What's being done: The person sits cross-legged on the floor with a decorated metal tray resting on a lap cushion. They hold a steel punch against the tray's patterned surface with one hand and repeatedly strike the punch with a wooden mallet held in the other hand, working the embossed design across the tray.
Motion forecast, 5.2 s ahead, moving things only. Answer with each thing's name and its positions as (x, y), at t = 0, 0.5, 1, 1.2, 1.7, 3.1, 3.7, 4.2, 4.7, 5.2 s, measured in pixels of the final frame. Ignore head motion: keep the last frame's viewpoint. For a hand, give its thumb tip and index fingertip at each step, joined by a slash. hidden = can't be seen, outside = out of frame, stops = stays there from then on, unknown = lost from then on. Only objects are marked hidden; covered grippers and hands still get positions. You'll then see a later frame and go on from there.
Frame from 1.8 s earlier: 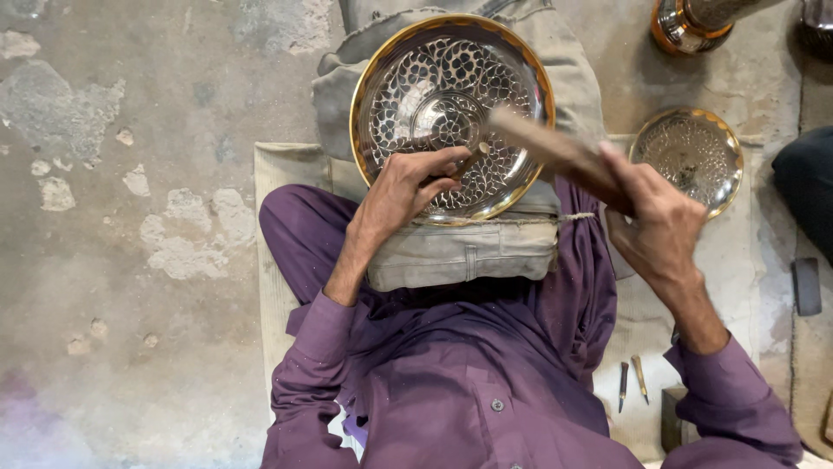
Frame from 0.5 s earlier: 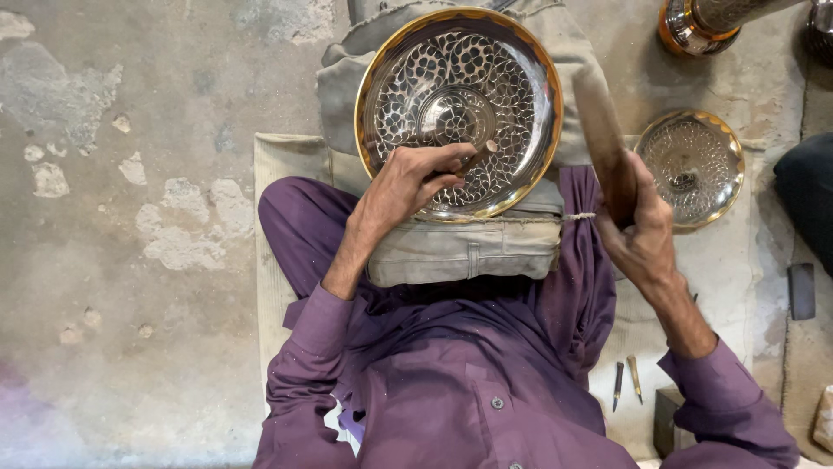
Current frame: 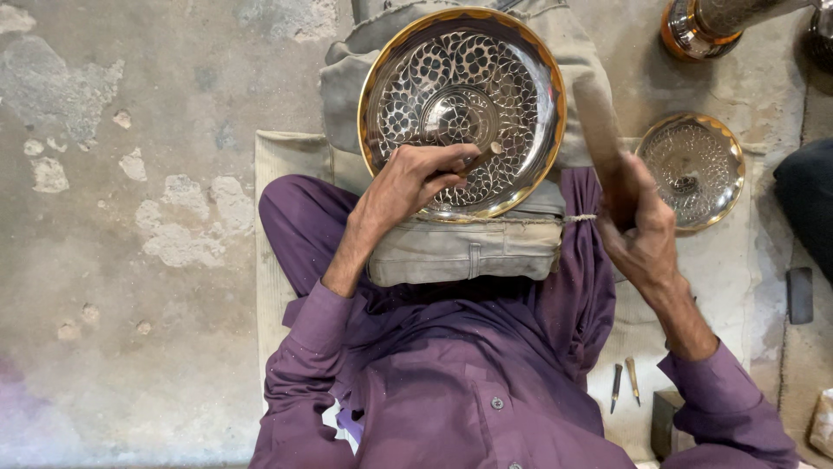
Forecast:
wooden mallet: (607, 150) (610, 154) (614, 158) (596, 166) (587, 166) (580, 162) (598, 65) (589, 62) (642, 128) (599, 139)
steel punch: (483, 156) (485, 157) (485, 157) (486, 158) (485, 158) (457, 146) (455, 136) (463, 138) (487, 152) (491, 152)
left hand: (464, 183)/(479, 146) (468, 184)/(482, 146) (468, 182)/(484, 145) (466, 183)/(484, 143) (465, 182)/(484, 143) (451, 157)/(461, 128) (449, 162)/(454, 119) (456, 166)/(463, 119) (475, 176)/(489, 136) (475, 180)/(488, 140)
right hand: (605, 204)/(617, 156) (605, 202)/(617, 154) (603, 199)/(619, 158) (610, 205)/(621, 160) (613, 202)/(618, 157) (596, 201)/(609, 164) (566, 132)/(590, 101) (555, 115)/(588, 83) (567, 207)/(582, 182) (627, 193)/(636, 136)

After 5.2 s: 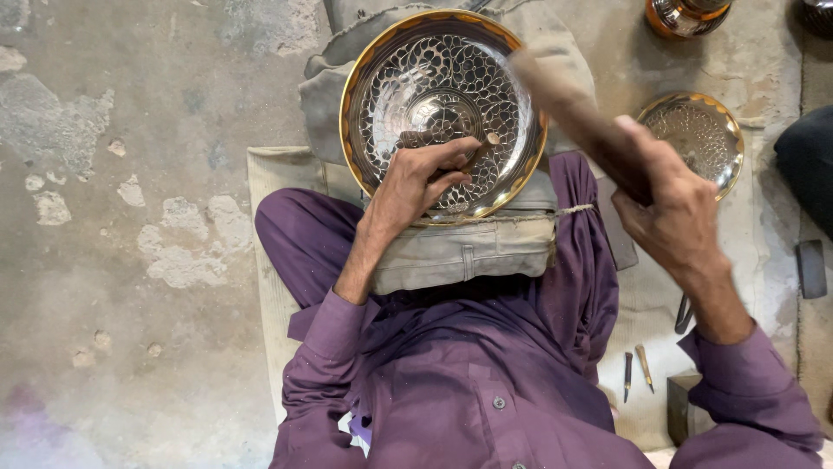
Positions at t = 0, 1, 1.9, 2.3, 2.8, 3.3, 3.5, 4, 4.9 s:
wooden mallet: (588, 128) (587, 122) (536, 138) (599, 117) (570, 118) (578, 128) (557, 140) (574, 148) (561, 154)
right hand: (622, 180)/(625, 122) (617, 181)/(626, 126) (601, 180)/(593, 138) (597, 174)/(601, 136) (602, 178)/(615, 117) (608, 164)/(609, 117) (613, 173)/(604, 127) (625, 184)/(619, 139) (621, 189)/(611, 139)

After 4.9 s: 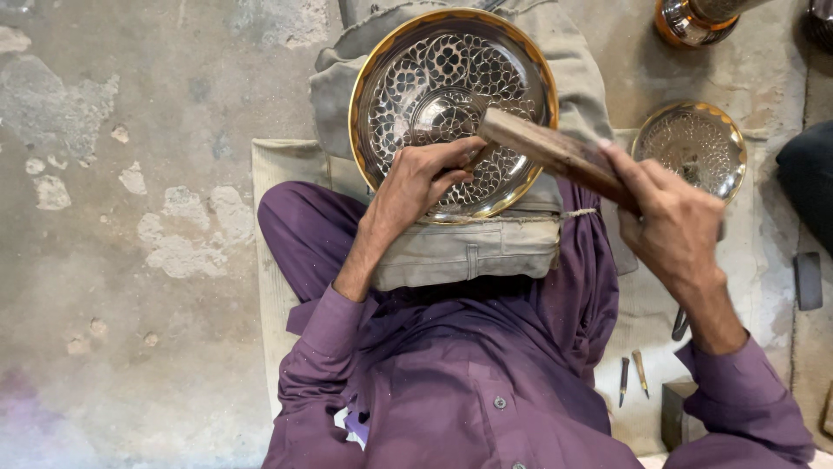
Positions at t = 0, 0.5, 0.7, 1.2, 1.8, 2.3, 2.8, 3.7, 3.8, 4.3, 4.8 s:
wooden mallet: (566, 158) (571, 163) (631, 132) (597, 167) (586, 159) (573, 164) (569, 166) (572, 174) (596, 170) (586, 159) (590, 170)
steel punch: (483, 154) (486, 153) (487, 152) (469, 143) (491, 153) (491, 150) (491, 153) (495, 154) stops
left hand: (468, 178)/(481, 135) (469, 180)/(481, 140) (468, 178)/(484, 140) (462, 163)/(469, 125) (473, 177)/(491, 138) (473, 177)/(491, 139) (472, 177)/(491, 138) (474, 173)/(497, 139) stops
right hand: (624, 194)/(616, 145) (627, 200)/(613, 149) (638, 198)/(648, 151) (627, 212)/(630, 157) (618, 214)/(629, 157) (623, 209)/(610, 155) (615, 202)/(617, 159) (609, 208)/(620, 171) (612, 206)/(627, 166) (611, 211)/(632, 161) (614, 203)/(626, 157)

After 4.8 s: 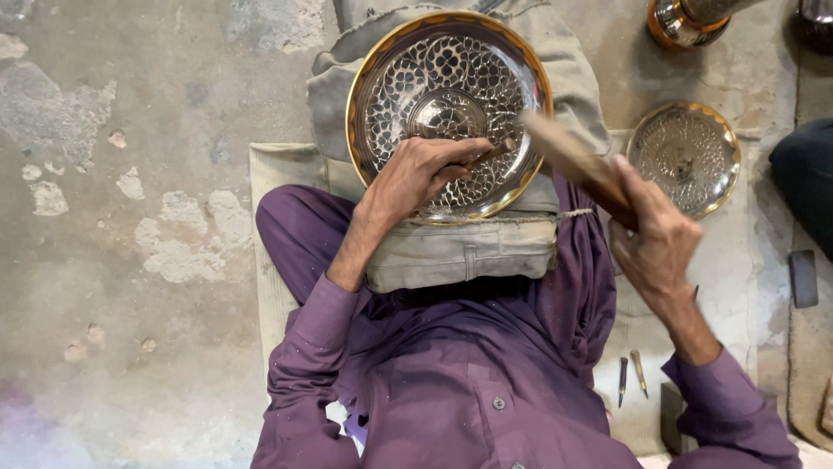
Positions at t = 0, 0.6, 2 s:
wooden mallet: (586, 171) (589, 162) (602, 136)
right hand: (609, 203)/(621, 157) (622, 210)/(626, 155) (606, 195)/(634, 144)

